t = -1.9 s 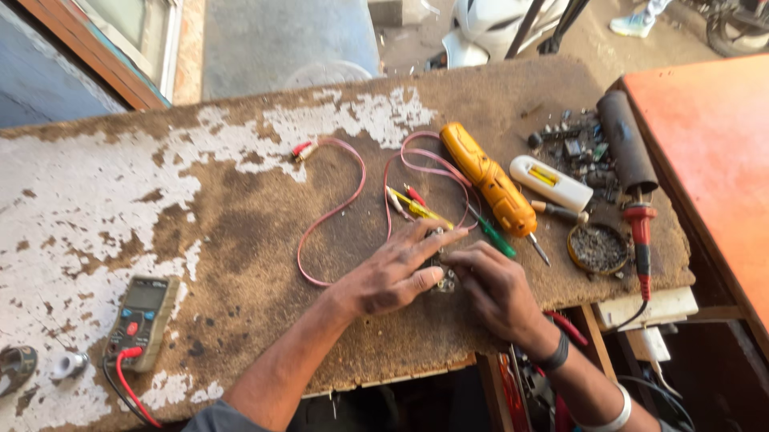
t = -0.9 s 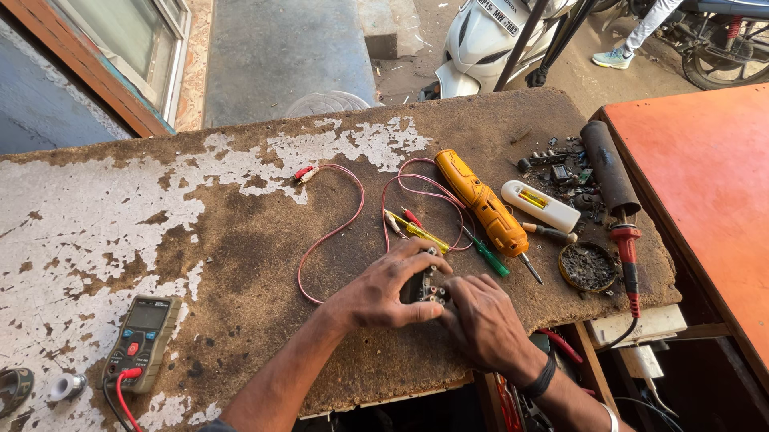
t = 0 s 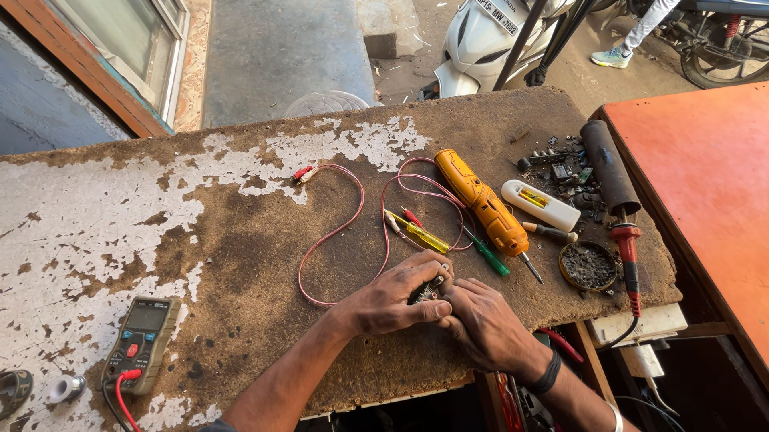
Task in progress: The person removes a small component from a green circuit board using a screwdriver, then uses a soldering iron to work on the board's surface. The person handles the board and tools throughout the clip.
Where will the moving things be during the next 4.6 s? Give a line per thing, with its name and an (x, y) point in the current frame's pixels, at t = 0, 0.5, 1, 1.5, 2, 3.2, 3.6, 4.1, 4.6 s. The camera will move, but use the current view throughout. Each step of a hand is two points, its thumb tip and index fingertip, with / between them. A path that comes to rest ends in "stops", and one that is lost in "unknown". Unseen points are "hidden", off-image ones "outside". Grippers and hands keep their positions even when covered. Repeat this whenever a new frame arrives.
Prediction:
thin metal pick tool: hidden hidden (444, 295) (427, 295) (434, 290) hidden hidden (441, 299) (444, 295)
left hand: (441, 311)/(443, 292) (448, 314)/(445, 292) (444, 310)/(430, 284) (445, 330)/(447, 273) (449, 316)/(450, 271) (442, 293)/(448, 272) (447, 312)/(439, 282) (446, 336)/(440, 286) (447, 334)/(437, 284)
right hand: (442, 321)/(449, 312) (443, 315)/(449, 307) (450, 302)/(475, 321) (449, 300)/(436, 280) (446, 306)/(441, 288) (448, 301)/(444, 286) (440, 307)/(450, 301) (436, 309)/(458, 315) (439, 303)/(465, 323)

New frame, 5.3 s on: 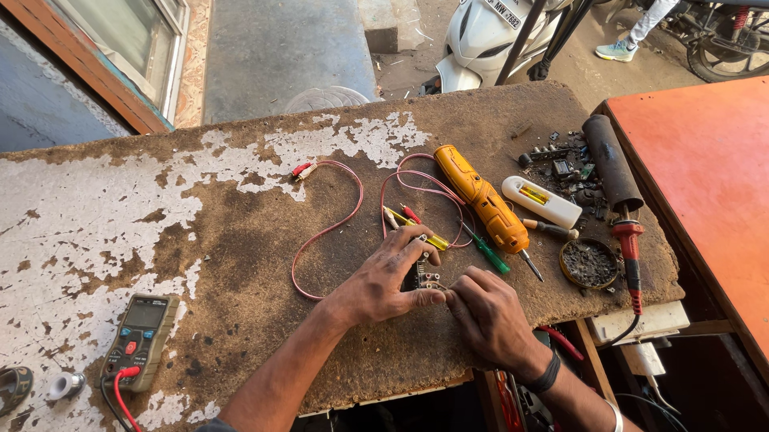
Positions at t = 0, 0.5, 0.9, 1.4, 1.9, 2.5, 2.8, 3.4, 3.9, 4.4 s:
thin metal pick tool: (443, 287) (447, 287) (449, 288) (449, 288) (449, 287) (449, 294) (444, 293) hidden hidden (468, 281)
left hand: (441, 305)/(432, 265) (446, 309)/(436, 265) (447, 297)/(444, 255) (444, 287)/(433, 269) (441, 281)/(431, 267) (440, 286)/(434, 272) (437, 282)/(431, 269) (440, 290)/(434, 276) (440, 291)/(434, 277) (423, 272)/(423, 267)
right hand: (450, 296)/(460, 303) (443, 302)/(450, 303) (448, 295)/(456, 303) (448, 294)/(457, 301) (450, 294)/(465, 313) (450, 307)/(471, 316) (439, 306)/(452, 300) (442, 307)/(456, 308) (443, 308)/(459, 311) (473, 294)/(472, 304)

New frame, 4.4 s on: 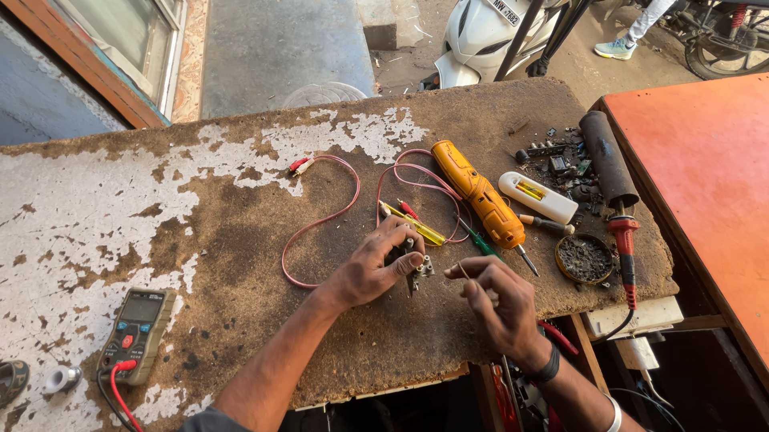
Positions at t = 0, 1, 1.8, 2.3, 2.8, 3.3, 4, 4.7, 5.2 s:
green circuit board with RCA sockets: (412, 263) (419, 271) (418, 277) (417, 280) (420, 278) (418, 279) (418, 279) (419, 280) (408, 266)
thin metal pick tool: (464, 272) (441, 277) (445, 279) (441, 281) (440, 279) (438, 282) (446, 277) (443, 282) (454, 263)
left hand: (419, 264)/(419, 258) (441, 312)/(429, 259) (431, 308)/(428, 265) (428, 312)/(430, 267) (433, 315)/(434, 272) (432, 316)/(433, 274) (426, 312)/(431, 272) (429, 315)/(431, 271) (436, 289)/(412, 227)
right hand: (469, 285)/(468, 295) (453, 282)/(450, 272) (458, 276)/(454, 271) (451, 277)/(450, 273) (452, 280)/(448, 273) (446, 281)/(444, 276) (455, 266)/(456, 269) (453, 275)/(452, 272) (459, 273)/(458, 255)

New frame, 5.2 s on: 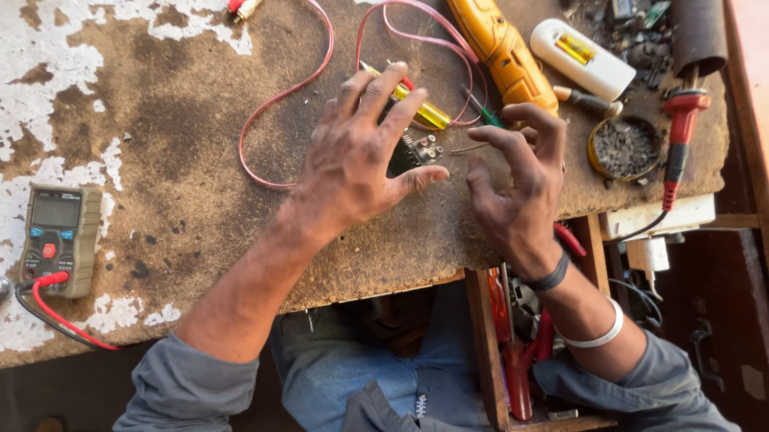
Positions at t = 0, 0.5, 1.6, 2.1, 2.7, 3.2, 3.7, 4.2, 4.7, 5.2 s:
green circuit board with RCA sockets: (408, 151) (414, 143) (414, 143) (414, 143) (414, 143) (419, 139) (418, 177) (414, 157) (420, 152) (434, 162)
left hand: (443, 181)/(417, 94) (488, 395)/(478, 321) outside/(497, 379) outside/(496, 394) (459, 230)/(438, 196) (416, 140)/(405, 83) (404, 176)/(391, 158) (396, 164)/(385, 154) (411, 174)/(438, 118) (437, 184)/(451, 137)
right hand: (476, 161)/(478, 137) (484, 162)/(488, 141) (487, 170)/(490, 152) (482, 168)/(485, 153) (485, 160)/(489, 138) (470, 165)/(470, 137) (464, 156)/(466, 133) (462, 158)/(465, 147) (481, 155)/(487, 147) (483, 154)/(489, 139)

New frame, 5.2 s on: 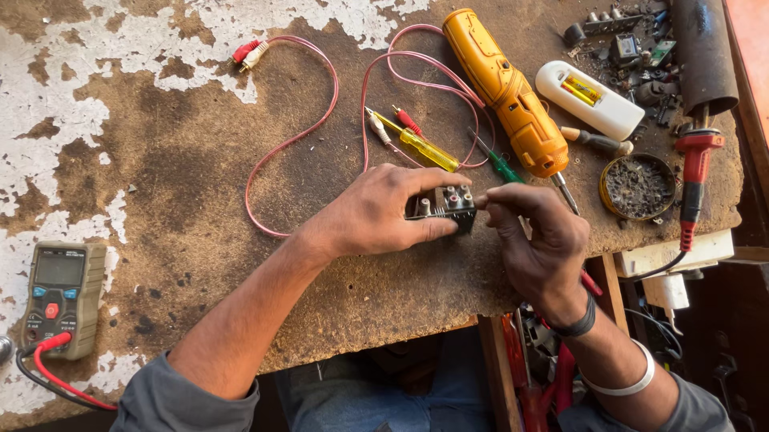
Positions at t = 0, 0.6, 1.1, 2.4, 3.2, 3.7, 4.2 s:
thin metal pick tool: (479, 205) (472, 204) (466, 201) (494, 197) (483, 198) stops
left hand: (445, 233)/(456, 186) (460, 230)/(465, 183) (461, 226)/(466, 177) (474, 223)/(470, 185) (476, 209)/(474, 182) (471, 202)/(477, 179) (467, 219)/(471, 182)
right hand: (489, 205)/(495, 192) (481, 205)/(486, 197) (475, 213)/(479, 204) (501, 199)/(507, 188) (496, 214)/(492, 199) (500, 208)/(496, 195) (506, 198)/(500, 188)

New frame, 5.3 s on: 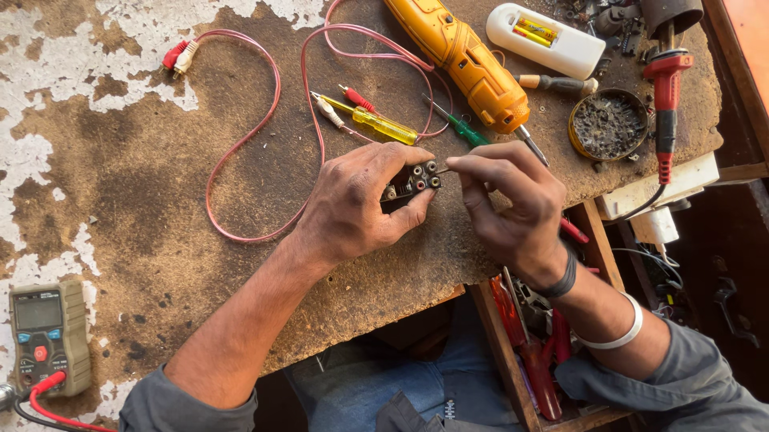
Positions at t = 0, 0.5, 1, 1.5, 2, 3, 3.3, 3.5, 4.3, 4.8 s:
green circuit board with RCA sockets: (410, 185) (410, 185) (409, 183) (415, 189) (420, 188) (417, 189) (415, 188) (416, 190) (411, 144) (412, 174)
thin metal pick tool: (446, 170) (446, 166) (445, 166) (449, 169) (437, 192) hidden hidden hidden (454, 166) (449, 147)
left hand: (430, 198)/(426, 159) (431, 195)/(425, 159) (430, 196)/(427, 158) (426, 208)/(425, 170) (426, 211)/(422, 183) (424, 212)/(420, 185) (424, 212)/(420, 184) (423, 213)/(418, 181) (402, 164)/(391, 143) (376, 177)/(405, 103)
right hand: (464, 165)/(456, 155) (464, 164)/(459, 154) (463, 164)/(460, 159) (464, 171)/(468, 162) (457, 197)/(458, 195) (434, 196)/(433, 184) (436, 196)/(434, 183) (439, 194)/(438, 185) (436, 189)/(454, 144) (440, 194)/(455, 143)

